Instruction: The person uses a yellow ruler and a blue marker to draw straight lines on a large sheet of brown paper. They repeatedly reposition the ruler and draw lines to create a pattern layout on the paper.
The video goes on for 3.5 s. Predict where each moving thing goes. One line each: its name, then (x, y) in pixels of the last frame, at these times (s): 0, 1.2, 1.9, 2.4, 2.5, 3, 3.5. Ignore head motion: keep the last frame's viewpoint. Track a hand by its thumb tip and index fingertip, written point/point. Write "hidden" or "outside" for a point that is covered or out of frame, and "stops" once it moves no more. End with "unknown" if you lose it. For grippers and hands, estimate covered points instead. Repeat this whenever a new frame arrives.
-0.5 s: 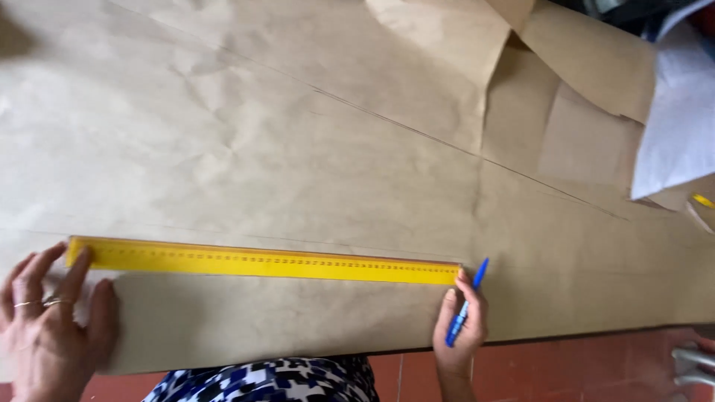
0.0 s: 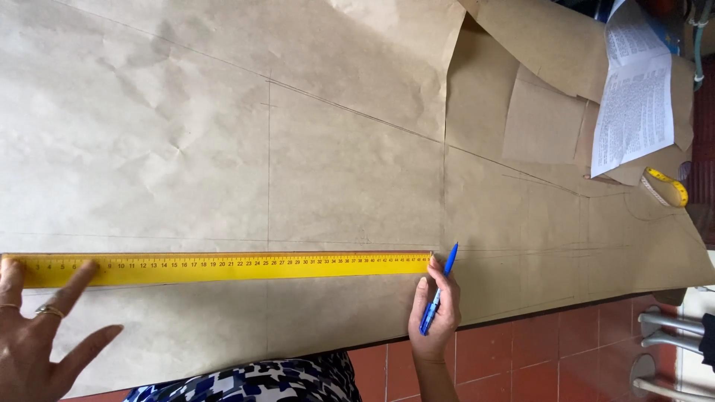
yellow ruler: (218, 267) (258, 265) (245, 266) (225, 266) (222, 268) (227, 277) (414, 361)
blue marker pen: (439, 289) (53, 248) (170, 250) (445, 249) (466, 260) (452, 323) (504, 339)
left hand: (114, 331)/(84, 261) (171, 351)/(155, 273) (174, 349)/(167, 262) (162, 348)/(159, 266) (153, 340)/(153, 261) (196, 293)/(194, 257) (346, 348)/(320, 374)
right hand: (426, 282)/(429, 268) (15, 264)/(3, 250) (140, 261)/(135, 259) (424, 249)/(423, 252) (444, 256)/(443, 260) (433, 321)/(426, 297) (487, 361)/(488, 329)

